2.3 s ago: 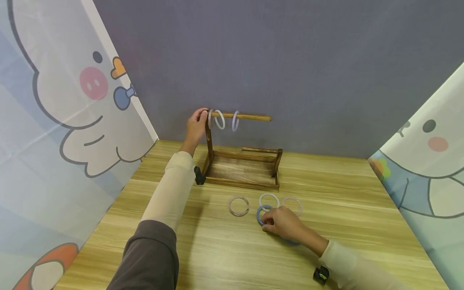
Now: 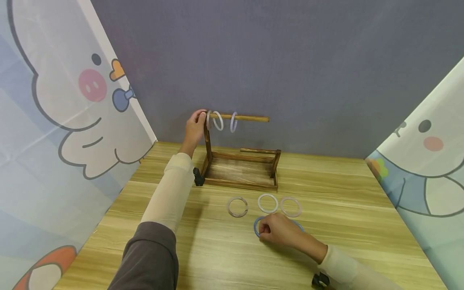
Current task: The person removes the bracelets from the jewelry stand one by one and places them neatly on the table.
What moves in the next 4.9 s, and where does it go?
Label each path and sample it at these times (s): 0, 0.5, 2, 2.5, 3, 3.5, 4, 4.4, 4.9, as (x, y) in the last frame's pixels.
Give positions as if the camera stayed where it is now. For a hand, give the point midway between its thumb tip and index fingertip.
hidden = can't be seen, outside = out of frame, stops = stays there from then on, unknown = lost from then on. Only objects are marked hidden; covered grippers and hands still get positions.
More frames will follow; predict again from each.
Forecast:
right hand: (261, 242) (258, 228) (249, 191) (249, 184) (248, 175) (248, 173) (250, 170) stops

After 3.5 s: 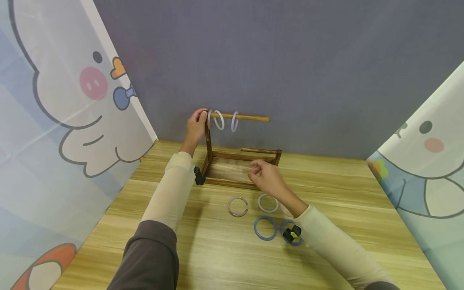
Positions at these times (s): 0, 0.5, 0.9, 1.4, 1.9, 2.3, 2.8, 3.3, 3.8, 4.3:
right hand: (248, 172) (250, 170) (249, 169) (250, 167) (253, 160) (249, 154) (241, 141) (230, 131) (228, 126) (225, 121)

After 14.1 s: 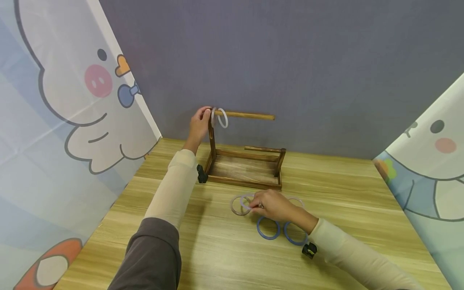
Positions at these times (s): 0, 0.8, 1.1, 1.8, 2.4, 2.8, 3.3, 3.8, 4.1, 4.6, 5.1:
lavender bracelet: (250, 202) (251, 206) (251, 207) (251, 208) (249, 211) (245, 219) (241, 230) (240, 235) stops
right hand: (250, 215) (250, 219) (250, 220) (250, 223) (249, 225) (247, 236) (243, 246) (245, 254) (246, 253) (246, 250) (242, 228)

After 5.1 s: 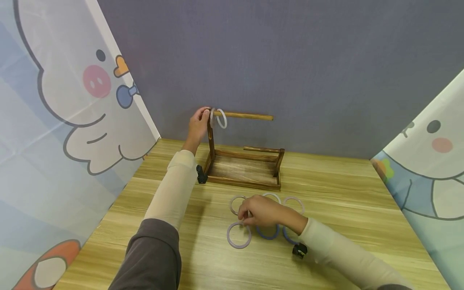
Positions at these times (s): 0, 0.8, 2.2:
right hand: (241, 228) (235, 189) (225, 127)

